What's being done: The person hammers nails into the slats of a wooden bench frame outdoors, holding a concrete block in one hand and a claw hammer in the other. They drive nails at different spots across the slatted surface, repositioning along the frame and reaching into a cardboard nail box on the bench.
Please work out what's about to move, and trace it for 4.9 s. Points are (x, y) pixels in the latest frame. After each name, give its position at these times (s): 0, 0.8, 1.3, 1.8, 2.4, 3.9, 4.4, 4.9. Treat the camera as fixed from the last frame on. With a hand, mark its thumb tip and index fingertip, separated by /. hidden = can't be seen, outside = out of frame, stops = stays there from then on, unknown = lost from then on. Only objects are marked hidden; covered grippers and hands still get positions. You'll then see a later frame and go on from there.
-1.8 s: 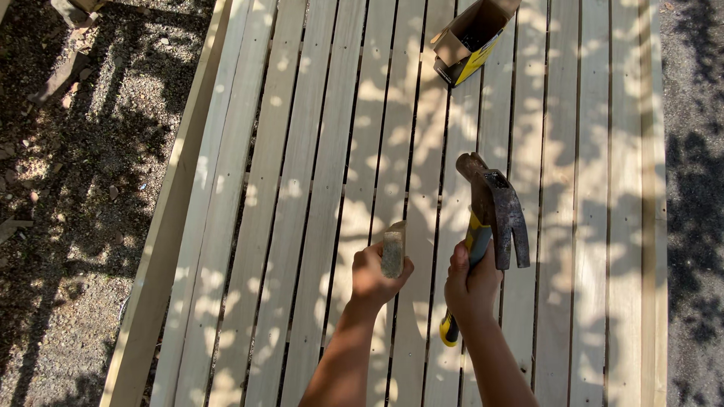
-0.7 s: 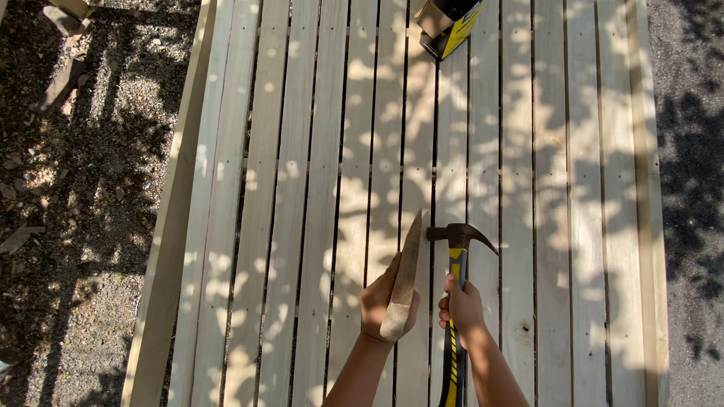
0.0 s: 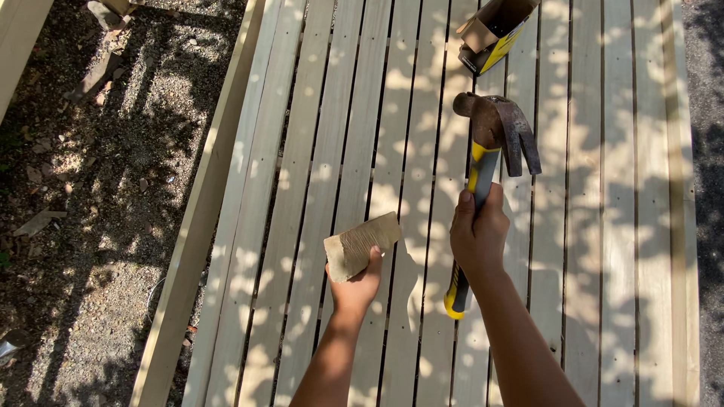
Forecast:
claw hammer with yellow and black handle: (480, 190) (507, 336) (651, 379) outside outside outside outside outside
tapered wooden wedge block: (362, 245) (355, 283) (376, 323) outside outside outside outside outside
left hand: (376, 248)/(366, 240) (365, 279)/(344, 269) (394, 332)/(381, 324) outside/(408, 392) outside outside outside outside
right hand: (462, 190)/(469, 197) (475, 315)/(482, 319) (613, 385)/(616, 375) outside outside outside outside outside

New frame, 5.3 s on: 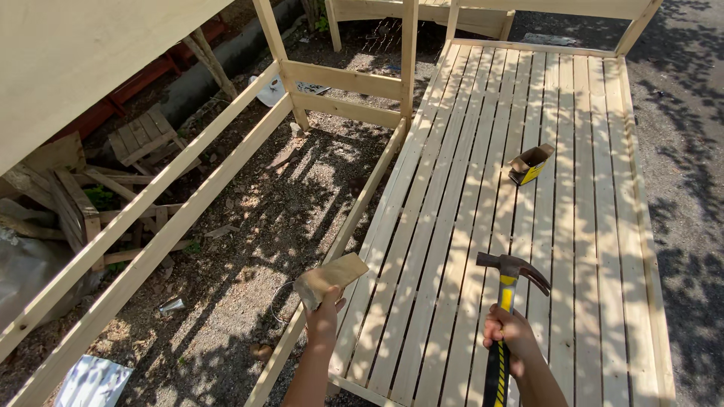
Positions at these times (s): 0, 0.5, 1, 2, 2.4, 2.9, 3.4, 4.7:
claw hammer with yellow and black handle: (503, 314) (482, 336) (468, 357) (462, 321) (490, 312) (513, 273) (510, 238) (509, 302)
tapered wooden wedge block: (330, 279) (330, 257) (353, 266) (429, 257) (443, 252) (448, 249) (448, 252) (436, 242)
left hand: (337, 283)/(323, 272) (335, 260)/(321, 240) (355, 270)/(342, 250) (434, 268)/(431, 243) (453, 261)/(444, 239) (459, 259)/(445, 234) (459, 260)/(436, 238) (457, 255)/(451, 225)
right hand: (488, 305)/(490, 310) (472, 326)/(472, 326) (446, 353)/(451, 349) (441, 324)/(447, 321) (477, 309)/(480, 317) (496, 267)/(493, 277) (496, 232)/(490, 248) (497, 300)/(494, 313)

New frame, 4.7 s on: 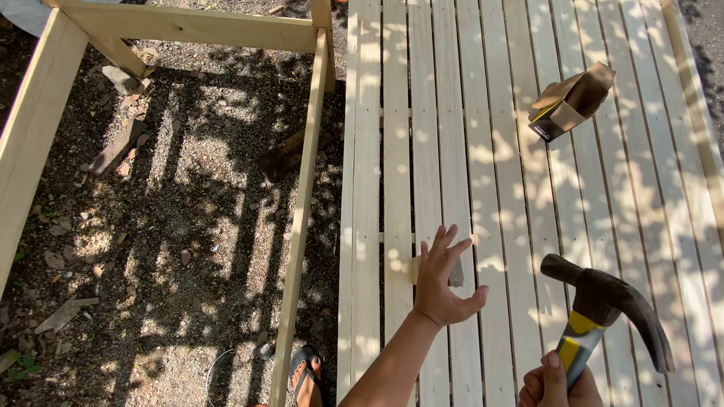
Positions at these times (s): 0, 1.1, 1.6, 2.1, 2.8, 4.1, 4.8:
claw hammer with yellow and black handle: (575, 348) (593, 381) (559, 364) (515, 330) (506, 323) (529, 331) (418, 291)
tapered wooden wedge block: (439, 271) (463, 275) (452, 270) (445, 264) (443, 267) (444, 271) (445, 278)
left hand: (477, 285)/(460, 240) (515, 280)/(521, 251) (468, 276)/(456, 248) (457, 273)/(443, 251) (454, 274)/(441, 250) (450, 271)/(443, 253) (360, 269)/(340, 251)
right hand: (556, 349)/(551, 365) (563, 379)/(557, 393) (535, 371)/(537, 380) (502, 334)/(498, 350) (496, 331)/(497, 355) (516, 335)/(507, 352) (410, 275)/(414, 283)

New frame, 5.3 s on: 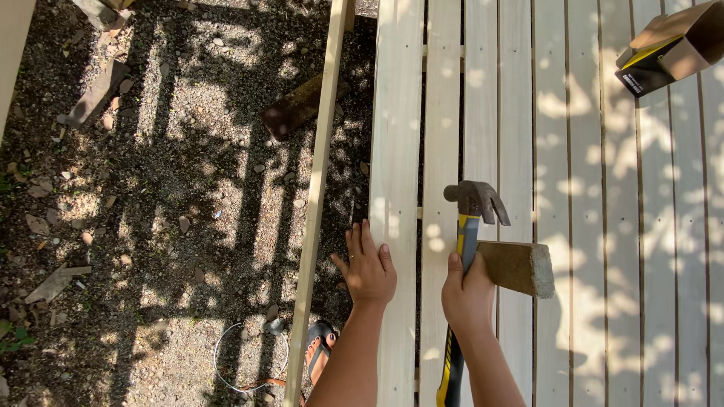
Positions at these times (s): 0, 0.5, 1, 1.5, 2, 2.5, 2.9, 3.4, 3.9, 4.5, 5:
claw hammer with yellow and black handle: (463, 271) (449, 313) (532, 391) (527, 406) outside (561, 392) (525, 384) (522, 382) (563, 394) (646, 395) (703, 397)
tapered wooden wedge block: (512, 267) (512, 267) (485, 234) (456, 287) (444, 294) (439, 298) (442, 302) (478, 297) (515, 292) (524, 252) (529, 240)
left hand: (383, 247)/(362, 224) (378, 239)/(355, 217) (491, 257)/(494, 232) (466, 281)/(448, 280) (450, 314)/(430, 287) (446, 320)/(422, 295) (428, 303)/(434, 300) (460, 314)/(456, 280) (513, 297)/(503, 281) (495, 237)/(518, 235) (501, 221)/(532, 226)
right hand: (454, 260)/(457, 271) (437, 311)/(438, 329) (480, 351)/(482, 361) (500, 352)/(503, 359) (510, 358)/(513, 363) (503, 362)/(509, 367) (493, 366)/(500, 369) (493, 377)/(499, 379) (533, 372)/(540, 382) (615, 384)/(606, 393) (645, 375)/(632, 389)

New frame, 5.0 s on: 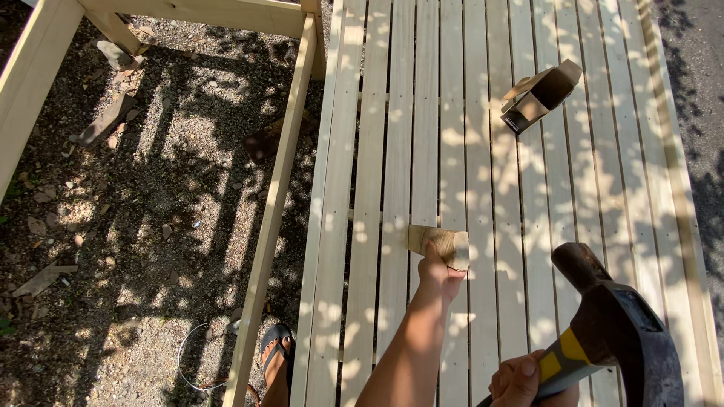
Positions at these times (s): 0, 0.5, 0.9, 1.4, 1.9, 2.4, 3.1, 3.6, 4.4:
claw hammer with yellow and black handle: (560, 364) (484, 321) (508, 373) (465, 349) (400, 275) (407, 283) (443, 404) outside (403, 276)
tapered wooden wedge block: (439, 244) (435, 245) (435, 251) (366, 271) (332, 268) (343, 295) (323, 369) outside (329, 348)
left hand: (427, 233)/(453, 239) (420, 233)/(445, 235) (447, 230)/(454, 239) (374, 281)/(357, 254) (340, 282)/(323, 251) (354, 301)/(331, 278) (345, 371)/(324, 349) outside (345, 350)/(338, 340)
right hand: (519, 347)/(516, 364) (467, 326)/(477, 335) (494, 361)/(489, 377) (451, 348)/(447, 359) (394, 246)/(402, 258) (395, 245)/(397, 266) (411, 388)/(416, 389) outside (398, 278)/(394, 300)

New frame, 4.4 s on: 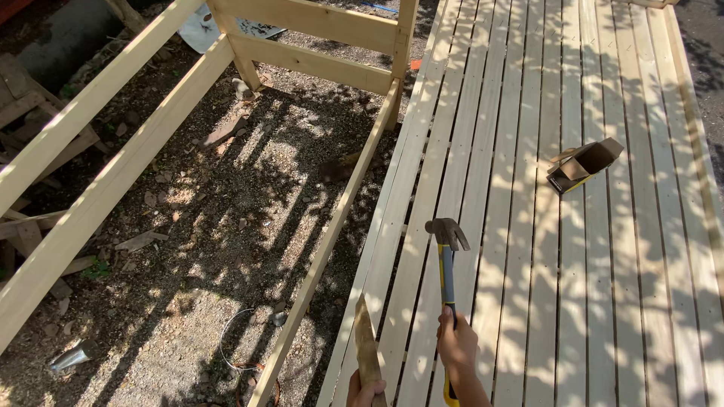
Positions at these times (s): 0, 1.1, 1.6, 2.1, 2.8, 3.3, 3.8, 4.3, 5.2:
claw hammer with yellow and black handle: (448, 296) (407, 267) (410, 268) (433, 284) (396, 392) (415, 399) outside outside outside
tapered wooden wedge block: (368, 353) (350, 349) (351, 349) (357, 351) (332, 394) outside outside outside outside
left hand: (383, 355)/(376, 350) (363, 363)/(359, 353) (363, 366)/(356, 350) (368, 358)/(363, 348) (332, 395)/(338, 400) outside outside outside outside
right hand: (444, 296)/(436, 317) (401, 253)/(403, 282) (400, 252)/(407, 278) (425, 264)/(430, 288) (389, 395)/outside (404, 387)/outside outside outside outside

